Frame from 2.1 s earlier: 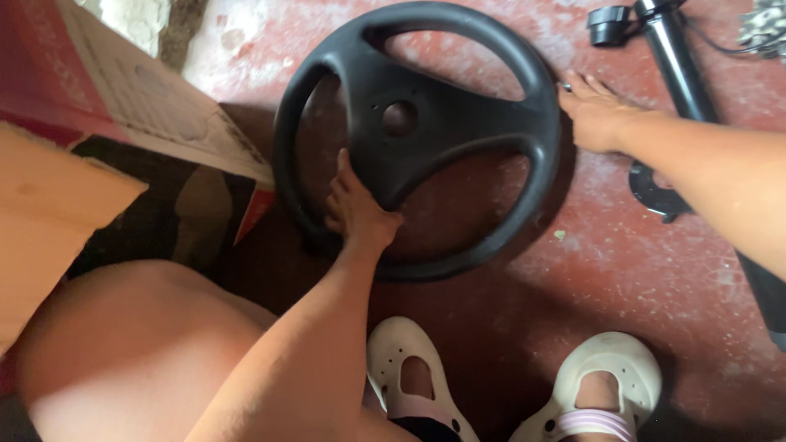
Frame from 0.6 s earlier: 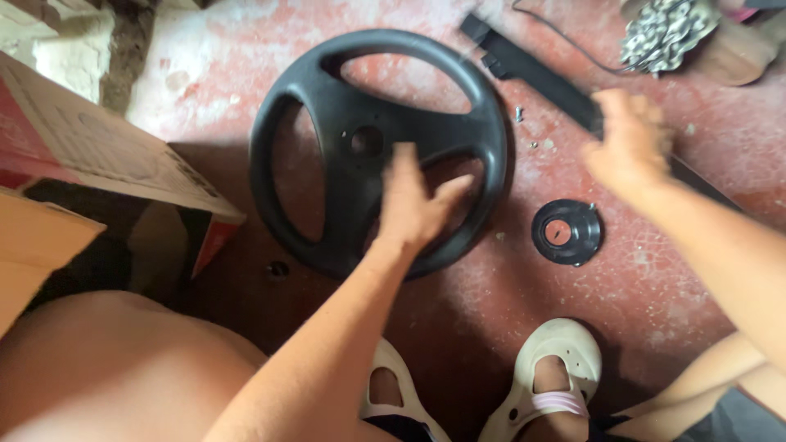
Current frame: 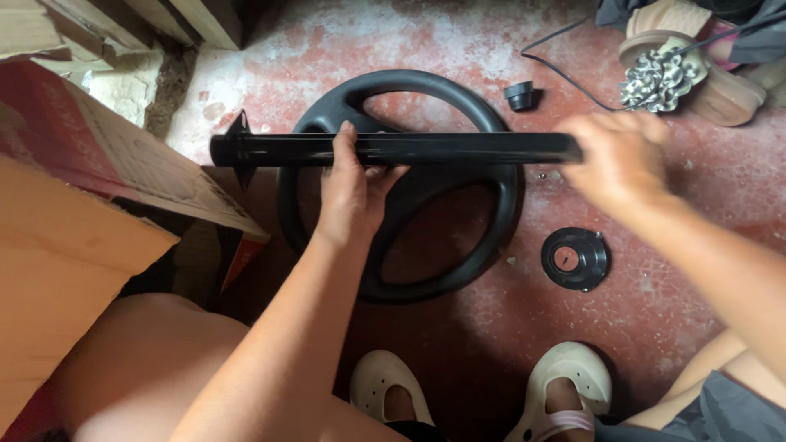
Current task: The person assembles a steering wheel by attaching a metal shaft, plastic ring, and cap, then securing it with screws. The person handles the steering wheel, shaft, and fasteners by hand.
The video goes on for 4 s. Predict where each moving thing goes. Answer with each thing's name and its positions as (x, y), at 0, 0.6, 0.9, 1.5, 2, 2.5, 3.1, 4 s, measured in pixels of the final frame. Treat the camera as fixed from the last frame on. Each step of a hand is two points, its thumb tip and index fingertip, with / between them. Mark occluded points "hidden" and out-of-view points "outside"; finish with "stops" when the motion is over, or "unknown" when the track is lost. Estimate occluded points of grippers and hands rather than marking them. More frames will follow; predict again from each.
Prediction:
black metal shaft with mounting plate: (424, 149) (405, 170) (416, 163) (381, 172) (384, 172) (383, 168) (380, 105) (383, 65)
black plastic flange ring: (575, 258) (575, 258) (575, 258) (565, 265) (582, 253) (638, 208) (676, 181) (696, 178)
black plastic threaded cap: (521, 96) (521, 96) (506, 112) (568, 244) (583, 258) hidden hidden hidden
left hand: (348, 122)/(374, 131) (341, 142)/(358, 144) (345, 136)/(360, 137) (344, 147)/(354, 151) (351, 146)/(363, 146) (343, 136)/(353, 136) (338, 56)/(346, 67) outside/(353, 26)
right hand: (568, 169)/(562, 134) (541, 110)/(554, 71) (537, 113)/(550, 111) (553, 262)/(580, 235) (549, 281)/(611, 220) (585, 245)/(652, 154) (624, 224)/(683, 96) (629, 220)/(681, 80)

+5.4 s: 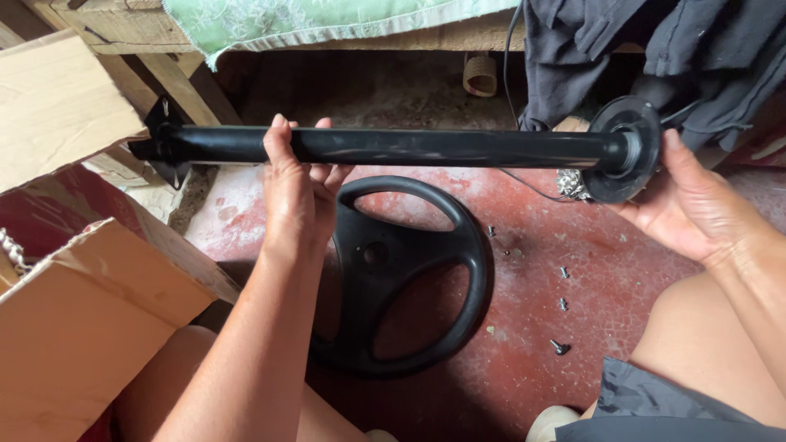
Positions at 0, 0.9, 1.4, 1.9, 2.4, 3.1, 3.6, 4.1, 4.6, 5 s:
black metal shaft with mounting plate: (387, 147) (375, 175) (347, 183) (355, 168) (480, 204) (380, 206) (397, 215) (400, 220) (382, 229) (396, 213)
black plastic flange ring: (621, 150) (652, 139) (595, 197) (570, 203) (441, 207) (355, 208) (359, 218) (365, 222) (359, 228) (380, 209)
black plastic threaded cap: hidden hidden (521, 158) (521, 158) (521, 158) (521, 158) (521, 158) (512, 161) (519, 169) (530, 223)
left hand: (276, 122)/(295, 131) (329, 156)/(329, 158) (324, 160)/(287, 160) (362, 150)/(313, 143) (386, 186)/(412, 177) (316, 198)/(342, 191) (319, 210)/(341, 204) (327, 209)/(348, 204) (329, 211)/(352, 203) (347, 191)/(372, 188)
right hand: (670, 132)/(622, 128) (696, 125)/(640, 131) (570, 224)/(603, 165) (547, 237)/(576, 157) (428, 246)/(427, 166) (548, 187)/(542, 178) (524, 169)/(518, 161) (515, 170)/(509, 162) (520, 195)/(516, 192) (530, 232)/(535, 226)

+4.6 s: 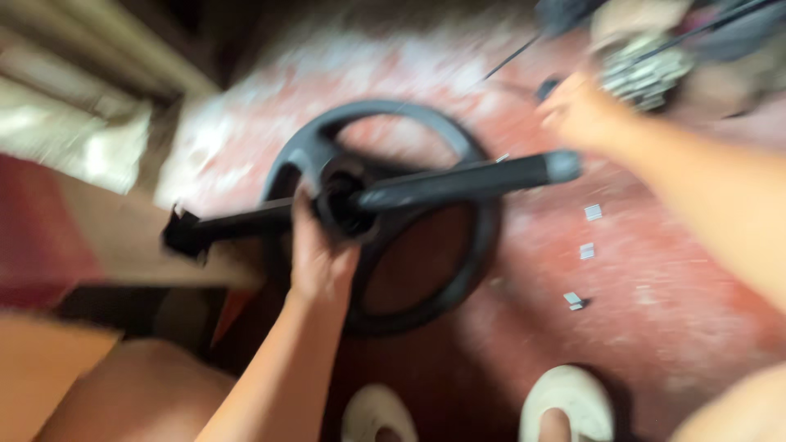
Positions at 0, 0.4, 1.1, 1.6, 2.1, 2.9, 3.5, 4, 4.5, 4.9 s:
black metal shaft with mounting plate: (375, 199) (389, 180) (159, 168) (124, 172) (216, 140) (283, 119) (242, 127) (250, 132) (174, 127) (145, 146)
black plastic flange ring: (346, 199) (368, 176) (247, 164) (224, 180) (327, 183) (359, 221) (359, 221) (359, 221) (346, 207) (334, 191)
black plastic threaded cap: (550, 91) (573, 180) (545, 218) (512, 263) (500, 262) (489, 254) (493, 262) (446, 224) (472, 244) (449, 192)
left hand: (303, 187)/(332, 170) (319, 161)/(353, 150) (185, 143)/(163, 144) (168, 157)/(81, 155) (300, 154)/(252, 139) (358, 179)/(327, 165) (340, 183)/(319, 165) (356, 198)/(334, 178) (332, 184)/(316, 177) (295, 162)/(295, 149)
right hand: (549, 122)/(544, 118) (567, 179)/(573, 170) (568, 212)/(559, 209) (532, 250)/(535, 248) (527, 240)/(518, 240) (514, 227)/(494, 229) (490, 253)/(490, 236) (442, 238)/(453, 210) (464, 246)/(472, 231) (456, 210)/(471, 165)

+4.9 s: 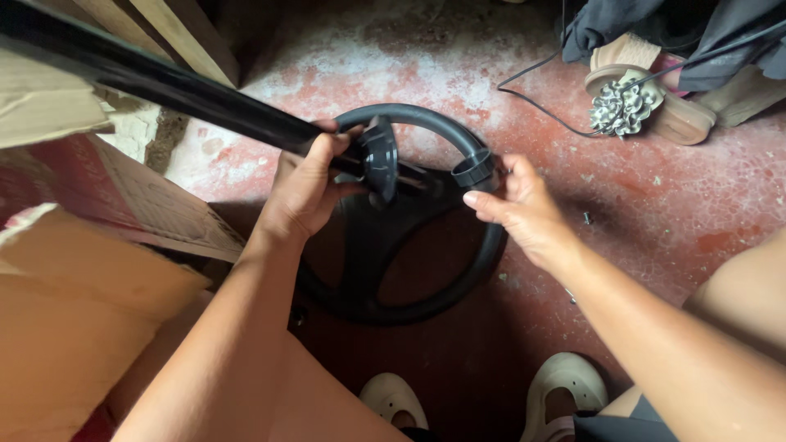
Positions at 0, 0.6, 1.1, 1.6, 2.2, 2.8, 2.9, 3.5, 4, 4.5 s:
black metal shaft with mounting plate: (215, 104) (292, 94) (319, 103) (337, 115) (344, 139) (448, 108) (450, 97) (410, 99) (352, 80) (399, 116)
black plastic flange ring: (379, 160) (443, 138) (469, 120) (509, 151) (498, 147) (525, 86) (509, 79) (468, 72) (494, 55) (472, 89)
black plastic threaded cap: (476, 172) (562, 182) (590, 151) (611, 154) (591, 144) outside outside (724, 4) (698, 40) (666, 51)
left hand: (340, 137)/(338, 127) (386, 101)/(387, 99) (398, 86)/(407, 84) (407, 94)/(418, 94) (394, 111)/(406, 108) (433, 65)/(480, 58) (439, 56)/(493, 57) (420, 38)/(456, 43) (445, 18)/(462, 15) (417, 63)/(450, 65)
right hand: (471, 198)/(485, 163) (555, 218)/(557, 157) (587, 186)/(598, 123) (604, 172)/(604, 111) (594, 167)/(587, 116) (567, 88)/(537, 43) (538, 115)/(513, 60) (726, 29)/outside outside/(679, 12) (687, 20)/(651, 13)

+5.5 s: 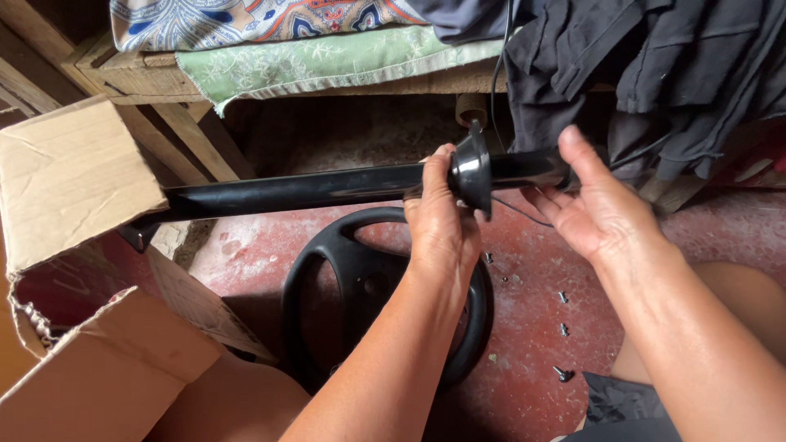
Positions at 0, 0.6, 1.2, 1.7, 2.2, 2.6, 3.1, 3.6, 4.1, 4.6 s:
black metal shaft with mounting plate: (356, 187) (354, 134) (372, 125) (336, 124) (325, 148) (343, 186) (378, 172) (379, 181) (399, 175) (441, 160)
black plastic flange ring: (473, 169) (500, 195) (494, 214) (428, 173) (407, 186) (378, 175) (429, 167) (416, 164) (431, 154) (455, 160)
black plastic threaded cap: (580, 166) (580, 227) (544, 268) (525, 235) (509, 244) (510, 251) (469, 218) (592, 159) (570, 164) (535, 164)
left hand: (441, 149)/(444, 149) (479, 153)/(488, 158) (471, 166)/(476, 172) (396, 120)/(409, 130) (375, 138)/(384, 152) (340, 150)/(354, 154) (371, 131)/(414, 135) (371, 144)/(403, 143) (382, 138)/(440, 132) (410, 137)/(472, 140)
right hand: (569, 134)/(558, 140) (585, 213)/(560, 204) (550, 233)/(514, 252) (487, 240)/(511, 207) (490, 256)/(494, 225) (504, 254)/(505, 220) (443, 207)/(448, 190) (547, 148)/(557, 121) (576, 131)/(559, 120) (539, 121)/(531, 109)

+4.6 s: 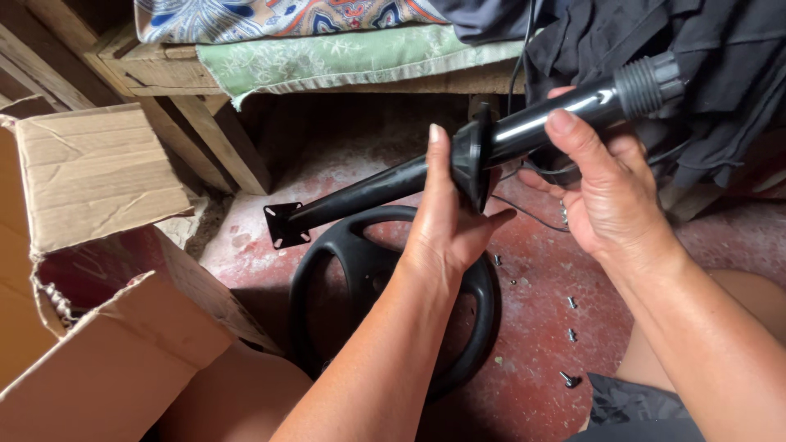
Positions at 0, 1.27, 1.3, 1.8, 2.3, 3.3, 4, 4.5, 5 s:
black metal shaft with mounting plate: (461, 157) (463, 119) (463, 119) (466, 136) (539, 112) (483, 112) (426, 90) (408, 95) (404, 89)
black plastic flange ring: (473, 157) (451, 154) (453, 152) (472, 83) (472, 98) (473, 127) (406, 155) (377, 191) (384, 206)
black plastic threaded cap: (559, 163) (514, 197) (505, 206) hidden hidden (546, 173) (477, 54) (478, 24) (468, 38)
left hand: (430, 132)/(490, 138) (453, 195)/(425, 148) (456, 194)/(428, 147) (469, 216)/(447, 177) (445, 270)/(438, 223) (447, 242)/(433, 201) (429, 176)/(414, 147) (326, 190)/(350, 198) (346, 189)/(335, 192)
right hand: (566, 120)/(556, 108) (483, 199)/(513, 116) (474, 202)/(507, 115) (520, 98)/(538, 98) outside (539, 114)/(524, 135) (424, 63)/(426, 26) outside (420, 12)/outside

